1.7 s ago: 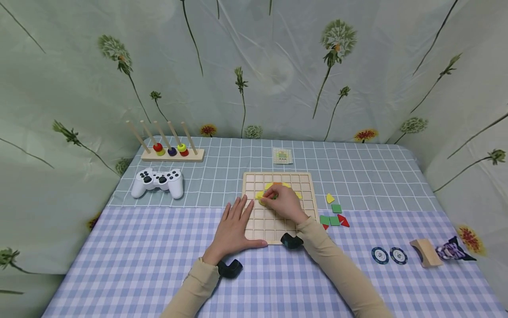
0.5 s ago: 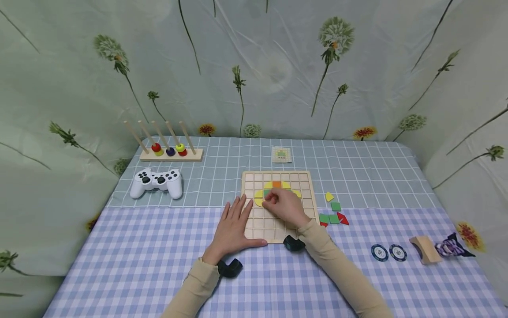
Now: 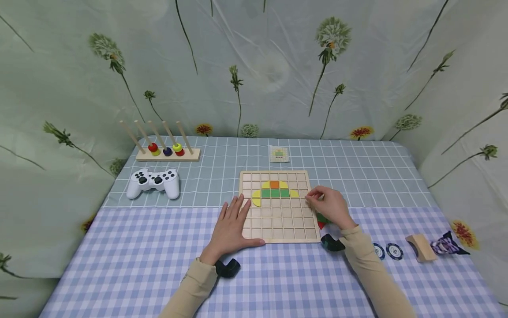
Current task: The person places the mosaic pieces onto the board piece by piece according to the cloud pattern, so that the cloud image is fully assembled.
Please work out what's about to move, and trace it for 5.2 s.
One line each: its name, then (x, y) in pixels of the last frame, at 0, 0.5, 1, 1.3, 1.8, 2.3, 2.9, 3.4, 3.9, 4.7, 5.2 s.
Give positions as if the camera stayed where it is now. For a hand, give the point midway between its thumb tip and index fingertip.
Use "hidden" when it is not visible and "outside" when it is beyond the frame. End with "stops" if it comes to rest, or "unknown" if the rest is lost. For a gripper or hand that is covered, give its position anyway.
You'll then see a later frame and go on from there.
green square mosaic piece: (333, 205) (332, 204) (333, 207) (334, 208) (333, 205) (296, 201) (267, 202) stops
right hand: (306, 199) (331, 206) (332, 209) (332, 209) (331, 208) (296, 204) (265, 202) (265, 201) (266, 204) (315, 206) (320, 220)

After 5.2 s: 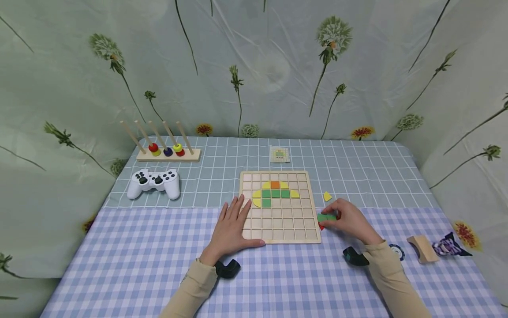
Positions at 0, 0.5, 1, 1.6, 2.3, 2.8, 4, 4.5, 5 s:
green square mosaic piece: (322, 217) (322, 217) (315, 212) (280, 206) (276, 203) stops
green square mosaic piece: (331, 217) (331, 217) (331, 217) (331, 217) (331, 217) (331, 217) (331, 219) (333, 222) (322, 209)
right hand: (320, 221) (321, 220) (315, 215) (280, 207) (274, 202) (276, 203) (330, 220) (331, 224) (321, 212)

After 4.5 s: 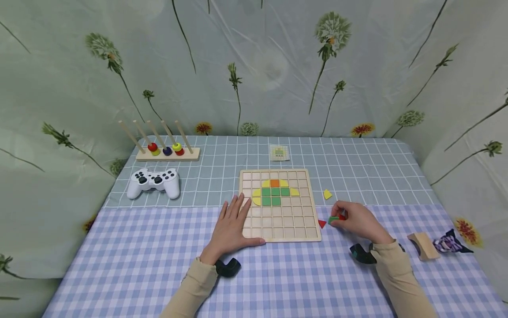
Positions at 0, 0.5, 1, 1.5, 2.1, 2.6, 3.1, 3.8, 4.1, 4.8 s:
green square mosaic piece: (333, 220) (321, 207) (293, 201) (286, 201) stops
yellow quarter-circle mosaic piece: (327, 194) (327, 194) (327, 194) (327, 194) (327, 194) (327, 194) (327, 193) (322, 195) (320, 191) (298, 201)
right hand: (331, 223) (321, 211) (293, 202) (285, 200) (288, 203) (315, 194) (328, 197) (323, 196) (317, 192) (297, 201)

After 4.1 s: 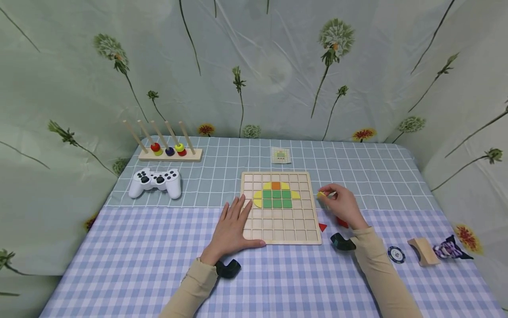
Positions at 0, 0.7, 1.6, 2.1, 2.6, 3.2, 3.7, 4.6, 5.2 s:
yellow quarter-circle mosaic piece: (321, 194) (299, 204) stops
red triangle mosaic piece: (322, 227) (322, 227) (322, 227) (322, 227) (322, 227) (324, 224) (326, 220) (311, 214) (270, 215)
right hand: (318, 195) (299, 204) (295, 202) (304, 203) (320, 221) (322, 226) (324, 225) (310, 217) (268, 216)

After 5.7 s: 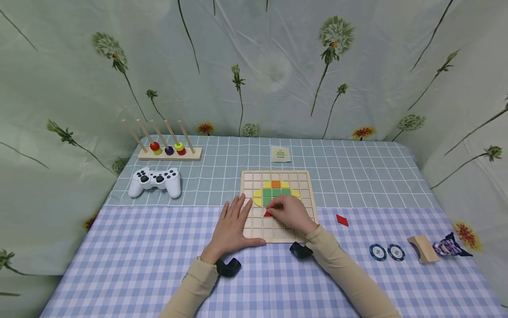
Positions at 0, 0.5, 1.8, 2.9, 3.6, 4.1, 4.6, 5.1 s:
red triangle mosaic piece: (340, 218) (340, 218) (340, 218) (286, 212) (277, 214) stops
right hand: (265, 212) (270, 213) (338, 222) (285, 214) (276, 214) (276, 214) (308, 210) (340, 217)

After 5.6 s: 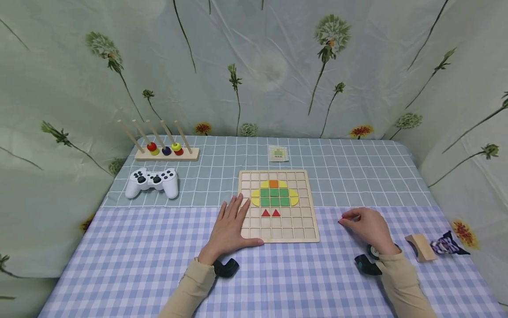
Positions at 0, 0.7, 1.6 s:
red triangle mosaic piece: (341, 221) (338, 222) (288, 213)
right hand: (341, 221) (339, 224) (288, 214)

